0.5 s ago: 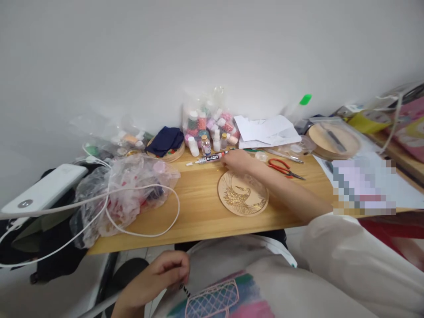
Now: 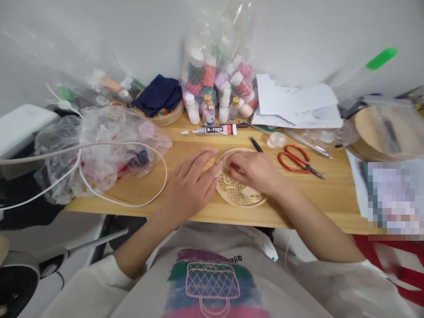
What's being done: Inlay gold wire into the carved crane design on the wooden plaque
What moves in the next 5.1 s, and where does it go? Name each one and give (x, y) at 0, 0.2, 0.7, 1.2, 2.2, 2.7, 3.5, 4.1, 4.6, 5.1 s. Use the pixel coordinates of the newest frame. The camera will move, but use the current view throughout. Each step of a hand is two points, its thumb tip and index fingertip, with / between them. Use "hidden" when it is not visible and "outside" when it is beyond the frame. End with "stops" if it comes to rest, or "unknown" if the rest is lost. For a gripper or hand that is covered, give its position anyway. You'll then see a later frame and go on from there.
black tweezers: (256, 145) (256, 145) (256, 145) (256, 145) (257, 146) (257, 141) (257, 140) (257, 141) (264, 137) (298, 124)
left hand: (215, 178)/(221, 166) (225, 168)/(224, 159) (219, 165)/(220, 165) (219, 167)/(220, 166) (215, 163)/(219, 165) (217, 168)/(219, 171) (218, 168)/(224, 169) (219, 167)/(224, 170) (217, 164)/(227, 164) (221, 153)/(226, 153)
right hand: (229, 166)/(229, 170) (228, 165)/(226, 167) (225, 164)/(222, 166) (225, 166)/(224, 169) (257, 147)/(260, 152) (256, 142)/(256, 141) (256, 130)/(255, 137) (261, 134)/(254, 137) (265, 126)/(258, 137) (305, 106)/(286, 123)

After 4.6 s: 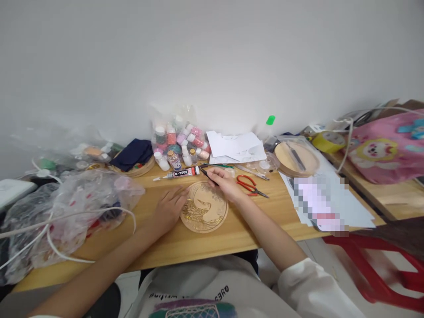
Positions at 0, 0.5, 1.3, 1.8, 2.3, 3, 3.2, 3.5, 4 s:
black tweezers: (209, 177) (227, 164) (212, 174) (204, 176) (208, 176) (207, 173) (207, 173) (205, 171) (206, 174)
left hand: (182, 203)/(192, 201) (186, 193)/(192, 191) (137, 216)/(142, 212) (107, 231)/(117, 223) unknown
right hand: (205, 171)/(207, 177) (226, 155)/(224, 164) (214, 167)/(218, 165) (212, 177)/(210, 171) (211, 174)/(213, 167) (209, 168)/(208, 170) (203, 171)/(205, 172) (203, 170)/(204, 174) (204, 173)/(208, 180)

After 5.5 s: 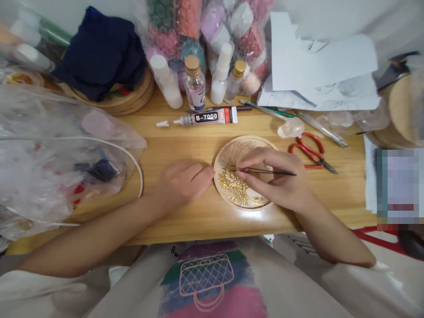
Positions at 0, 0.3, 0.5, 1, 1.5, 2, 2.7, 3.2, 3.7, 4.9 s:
black tweezers: (264, 171) (251, 178) (248, 181) (248, 182) (256, 177) (269, 159) (270, 160) (270, 161) (268, 163) (249, 169)
left hand: (212, 172)/(211, 174) (213, 175)/(211, 176) (212, 175)/(211, 176) (212, 174)/(214, 174) (213, 172)/(214, 172) (210, 174)/(215, 173) (208, 178)/(222, 173) (208, 178)/(224, 171) (208, 178)/(221, 171) (208, 177)/(224, 169)
right hand: (238, 176)/(240, 173) (230, 181)/(230, 179) (229, 183)/(227, 183) (231, 184)/(226, 184) (236, 179)/(231, 179) (244, 159)/(246, 161) (244, 161)/(245, 162) (244, 161)/(244, 162) (241, 166)/(238, 161) (231, 173)/(227, 173)

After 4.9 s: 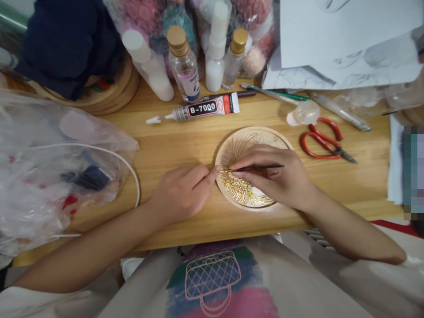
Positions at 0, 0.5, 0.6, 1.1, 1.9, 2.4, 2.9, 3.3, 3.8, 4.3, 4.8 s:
black tweezers: (256, 168) (254, 168) (256, 169) (260, 181) (257, 185) (260, 175) (268, 167) (264, 169) (256, 170) stops
left hand: (209, 178)/(227, 168) (209, 177)/(221, 171) (210, 176)/(220, 172) (212, 174)/(215, 174) (217, 172)/(211, 171) (210, 169)/(213, 171) (208, 171)/(212, 174) (209, 169)/(212, 172) (209, 169)/(212, 173) (210, 169)/(213, 169) (210, 172)/(212, 175)
right hand: (235, 173)/(231, 173) (235, 173)/(230, 173) (236, 174)/(230, 174) (238, 185)/(230, 186) (239, 190)/(229, 190) (240, 179)/(235, 177) (245, 170)/(240, 170) (243, 173)/(238, 173) (237, 176)/(233, 176) (235, 174)/(230, 176) (233, 172)/(229, 174)

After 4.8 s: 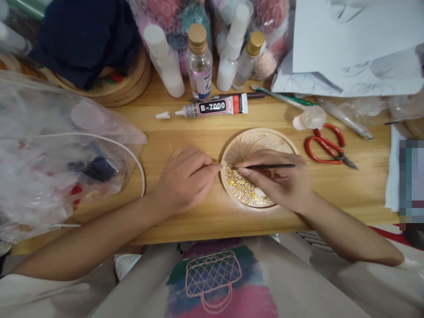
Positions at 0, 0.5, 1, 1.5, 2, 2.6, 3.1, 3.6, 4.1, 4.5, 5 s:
black tweezers: (264, 167) (264, 165) (275, 156) (277, 155) (276, 157) (261, 164) (268, 172) (269, 168) (275, 162) stops
right hand: (240, 170)/(236, 172) (241, 169)/(237, 170) (249, 161)/(246, 163) (250, 161)/(248, 161) (248, 164)/(246, 162) (239, 170)/(234, 170) (246, 176)/(238, 177) (245, 172)/(239, 171) (249, 167)/(243, 166) (249, 167)/(243, 167) (249, 168)/(245, 172)

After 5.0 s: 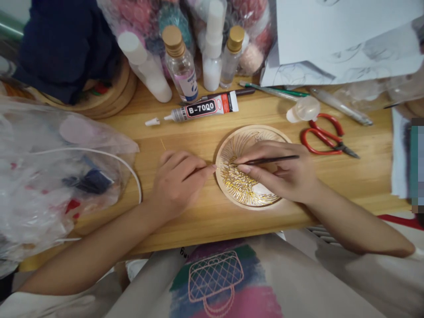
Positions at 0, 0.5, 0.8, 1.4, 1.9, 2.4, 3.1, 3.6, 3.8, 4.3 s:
black tweezers: (266, 160) (268, 159) (267, 152) (266, 128) stops
red-handled scissors: (328, 137) (328, 137) (328, 137) (328, 137) (315, 131) (357, 132) (273, 163) (272, 164) (271, 165) (266, 165)
right hand: (242, 168)/(239, 173) (241, 167)/(237, 167) (252, 153)/(239, 151) (287, 127)/(269, 118) (314, 134)/(311, 124) (379, 134)/(420, 124) (279, 161)/(287, 165) (274, 161)/(280, 169) (273, 162)/(276, 169) (268, 162)/(267, 168)

